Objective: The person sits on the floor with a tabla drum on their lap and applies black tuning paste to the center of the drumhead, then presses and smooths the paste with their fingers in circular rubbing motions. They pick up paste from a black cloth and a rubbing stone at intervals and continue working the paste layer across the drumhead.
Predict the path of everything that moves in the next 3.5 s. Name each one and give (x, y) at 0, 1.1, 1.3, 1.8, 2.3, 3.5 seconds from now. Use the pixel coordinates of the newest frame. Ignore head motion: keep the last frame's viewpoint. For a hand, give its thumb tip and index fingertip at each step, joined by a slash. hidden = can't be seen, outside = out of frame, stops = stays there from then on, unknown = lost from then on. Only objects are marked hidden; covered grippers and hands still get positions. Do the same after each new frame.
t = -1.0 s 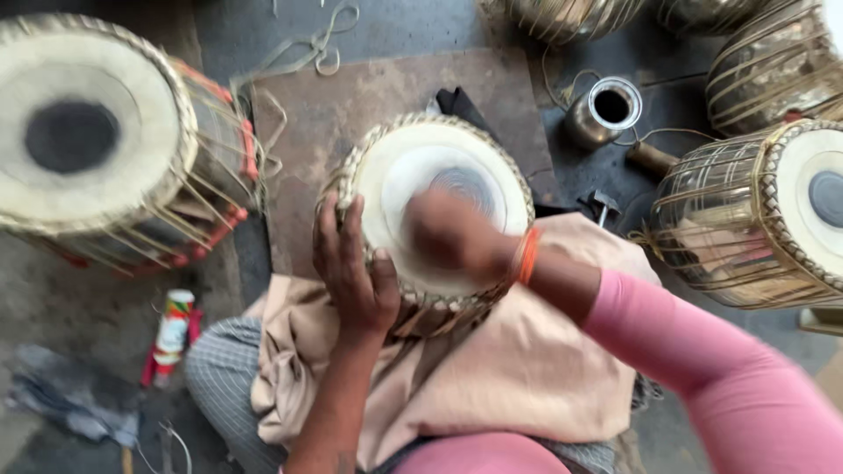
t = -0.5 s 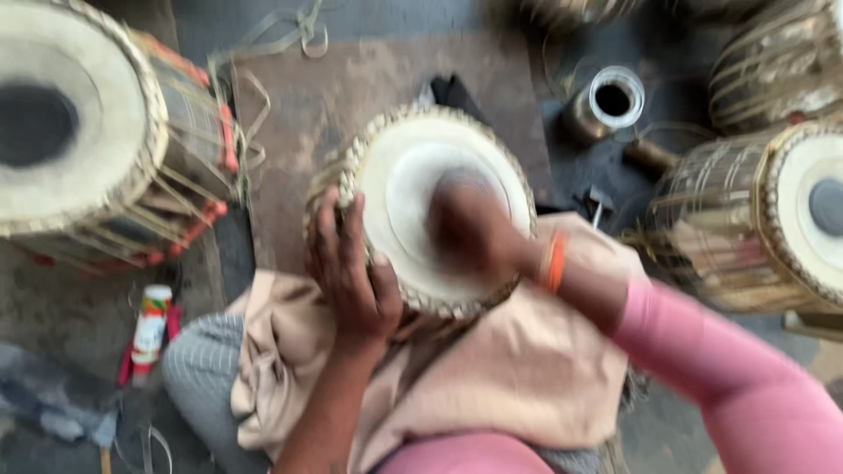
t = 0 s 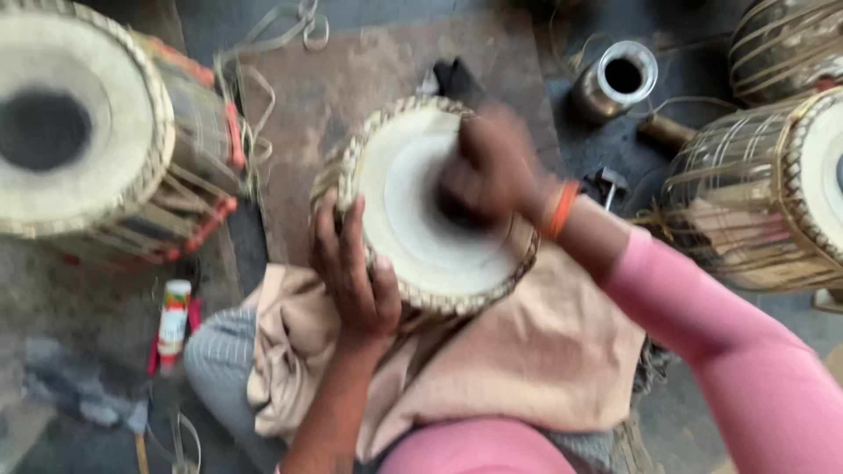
dark rubbing stone: (460, 194) (474, 186) (439, 270) (458, 197) (468, 191) (455, 193)
right hand: (447, 159)/(447, 138) (450, 165)/(454, 143) (426, 241)/(420, 221) (446, 183)/(448, 160) (452, 169)/(456, 145) (433, 181)/(439, 156)

